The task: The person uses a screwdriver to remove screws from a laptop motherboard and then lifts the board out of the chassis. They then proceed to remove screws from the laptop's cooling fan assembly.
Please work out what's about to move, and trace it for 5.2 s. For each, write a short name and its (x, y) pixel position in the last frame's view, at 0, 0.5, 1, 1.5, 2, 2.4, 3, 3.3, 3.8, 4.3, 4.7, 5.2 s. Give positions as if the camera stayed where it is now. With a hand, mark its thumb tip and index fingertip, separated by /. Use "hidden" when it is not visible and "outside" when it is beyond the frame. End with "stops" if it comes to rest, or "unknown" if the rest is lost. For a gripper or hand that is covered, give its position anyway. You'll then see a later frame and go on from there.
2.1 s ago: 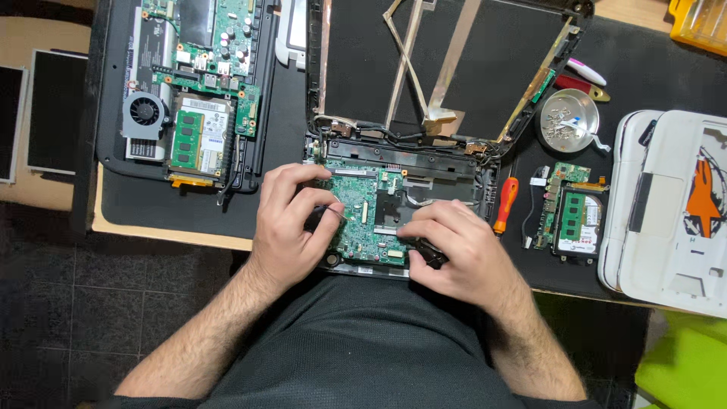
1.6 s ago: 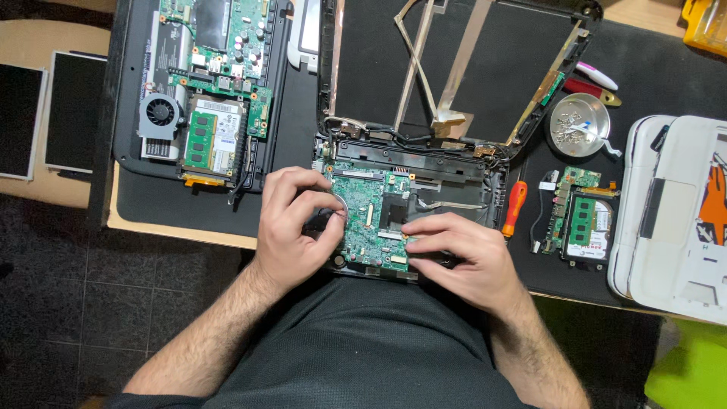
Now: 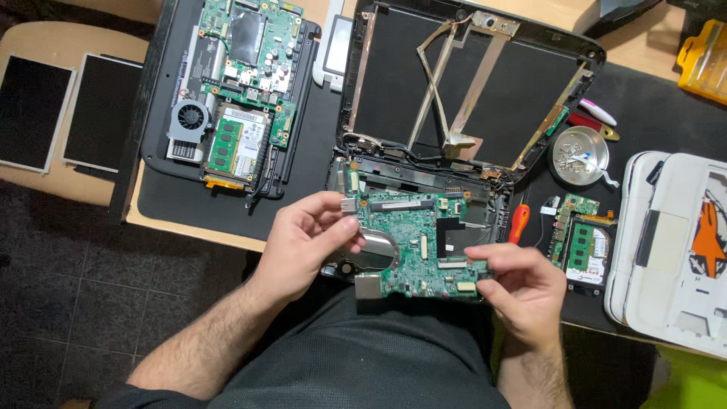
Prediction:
green laptop motherboard with curved cutout: (417, 244) (408, 241) (543, 228) (447, 264) (533, 244) (556, 227) (509, 238) (510, 236) (529, 238) (637, 236) (719, 247) outside
left hand: (356, 224)/(357, 215) (352, 229)/(341, 226) (337, 198)/(337, 191) (318, 187)/(343, 185) (350, 197)/(354, 187) (404, 238)/(403, 226) (476, 267)/(480, 261) (476, 268)/(476, 263) (499, 287)/(498, 279) (505, 323)/(523, 280) (512, 335)/(524, 322) (512, 336)/(521, 324)
right hand: (480, 285)/(493, 266) (461, 276)/(468, 254) (571, 275)/(577, 251) (513, 292)/(510, 273) (586, 295)/(608, 288) (571, 292)/(608, 270) (532, 296)/(542, 275) (526, 292)/(552, 269) (528, 298)/(541, 258) (649, 299)/(622, 269) (668, 294)/(697, 248) (663, 257)/outside

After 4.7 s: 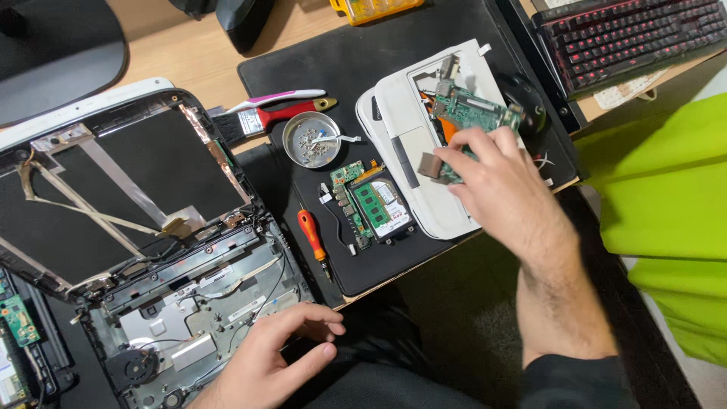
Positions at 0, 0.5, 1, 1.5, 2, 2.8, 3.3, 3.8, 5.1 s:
green laptop motherboard with curved cutout: (471, 125) (481, 116) (503, 118) (494, 138) stops
red and orange screwdriver: (312, 236) (312, 236) (312, 236) (312, 236) (312, 236) (206, 277) (156, 300) (156, 281) (121, 331)
left hand: (333, 345)/(342, 323) (336, 345)/(343, 324) (337, 344)/(343, 325) (337, 345)/(343, 326) (302, 376)/(303, 380) (152, 360)/(112, 348) (166, 354)/(159, 321) (171, 348)/(165, 355) (176, 346)/(169, 349)
right hand: (448, 198)/(435, 150) (425, 172)/(443, 120) (447, 159)/(447, 115) (450, 177)/(456, 129) (329, 259)/(324, 241) (222, 295)/(178, 249) (168, 316)/(131, 287) (164, 294)/(136, 265) (125, 336)/(109, 333)

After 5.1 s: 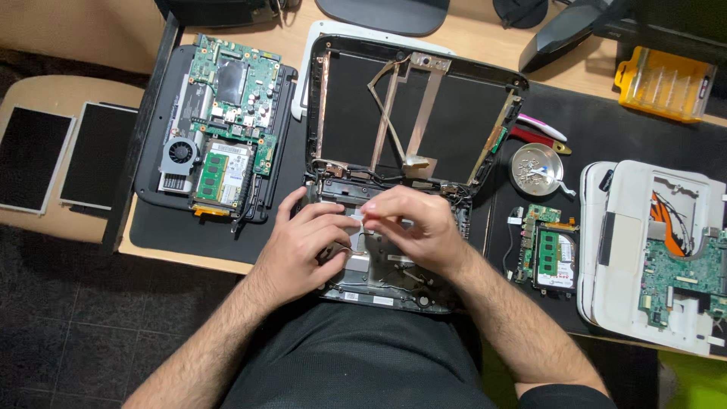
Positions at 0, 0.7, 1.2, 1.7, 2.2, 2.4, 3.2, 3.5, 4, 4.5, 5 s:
red and orange screwdriver: (368, 216) (383, 219) (375, 214) (372, 215) (379, 217) (373, 213) (377, 213) (376, 210) (383, 206) (390, 206) (409, 200)
left hand: (348, 249)/(346, 248) (348, 249)/(346, 248) (348, 250)/(345, 247) (348, 250)/(345, 248) (348, 251)/(346, 248) (348, 251)/(345, 248) (347, 250)/(346, 248) (347, 250)/(346, 248) (348, 251)/(346, 248) (362, 243)/(359, 228) (359, 233)/(355, 239)
right hand: (363, 221)/(361, 212) (369, 228)/(372, 211) (375, 215)/(366, 212) (383, 207)/(361, 200) (370, 226)/(369, 207) (382, 205)/(357, 209) (384, 203)/(363, 200) (387, 200)/(359, 196) (394, 194)/(368, 195) (413, 188)/(382, 192) (397, 217)/(388, 205)

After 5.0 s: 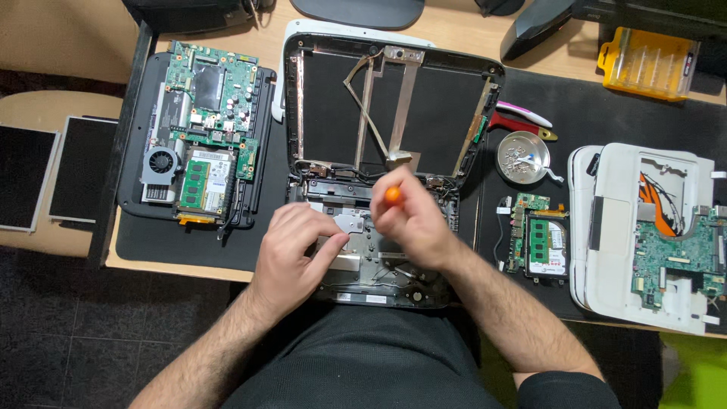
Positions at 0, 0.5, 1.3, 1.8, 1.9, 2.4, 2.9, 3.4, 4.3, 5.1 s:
red and orange screwdriver: (392, 197) (371, 242) (545, 167) (458, 189) (404, 203) (303, 202) (298, 208) (291, 212) (299, 207) (293, 210)
left hand: (345, 233)/(342, 239) (342, 226)/(351, 233) (304, 231)/(305, 234) (279, 237)/(275, 216) (284, 245)/(268, 214) (282, 232)/(274, 201) (280, 230)/(278, 208) (280, 230)/(283, 211) (282, 230)/(286, 217) (283, 230)/(289, 219)
right hand: (381, 214)/(372, 202) (348, 233)/(345, 230) (535, 171)/(545, 176) (432, 193)/(427, 186) (380, 213)/(374, 197) (286, 216)/(286, 200) (284, 219)/(280, 203) (281, 223)/(280, 210) (286, 211)/(282, 201) (292, 206)/(279, 212)

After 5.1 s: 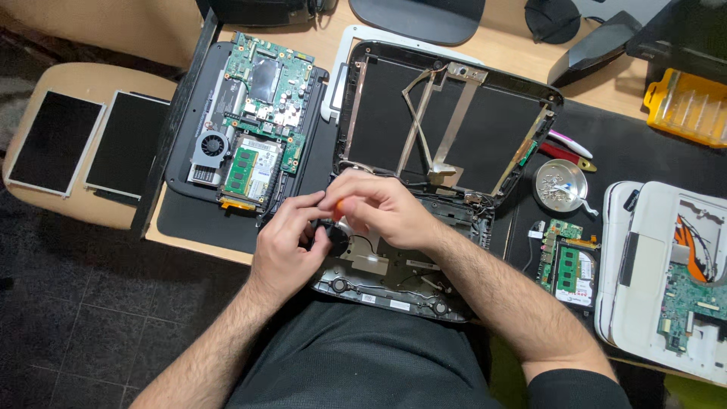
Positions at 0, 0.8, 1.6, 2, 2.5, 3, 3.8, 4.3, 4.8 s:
red and orange screwdriver: (340, 208) (342, 205) (344, 206) (344, 207) (340, 204) (344, 202) (339, 201) (342, 199) (350, 190)
right hand: (340, 203)/(325, 208) (346, 194)/(322, 194) (338, 212)/(334, 191) (337, 210)/(334, 197) (346, 190)/(326, 203) (339, 208)/(330, 184) (345, 188)/(325, 194) (340, 200)/(321, 191) (362, 176)/(336, 176)

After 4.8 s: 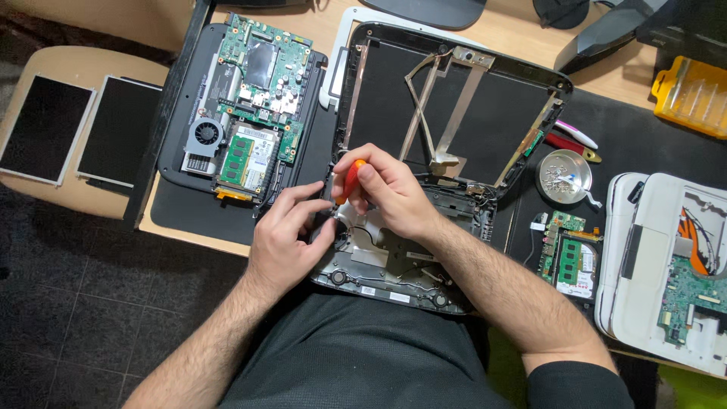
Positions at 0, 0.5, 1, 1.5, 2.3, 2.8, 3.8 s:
red and orange screwdriver: (350, 181) (372, 174) (350, 183) (356, 185) (347, 230) (449, 227) (354, 237)
left hand: (328, 219)/(329, 206) (326, 211)/(328, 208) (314, 211)/(320, 199) (328, 214)/(330, 210) (323, 217)/(332, 228) (328, 226)/(336, 223) (316, 245)/(320, 202)
right hand: (362, 166)/(335, 166) (381, 150)/(355, 161) (338, 181)/(340, 172) (352, 183)/(346, 174) (330, 232)/(334, 223) (449, 223)/(435, 218) (342, 251)/(336, 233)

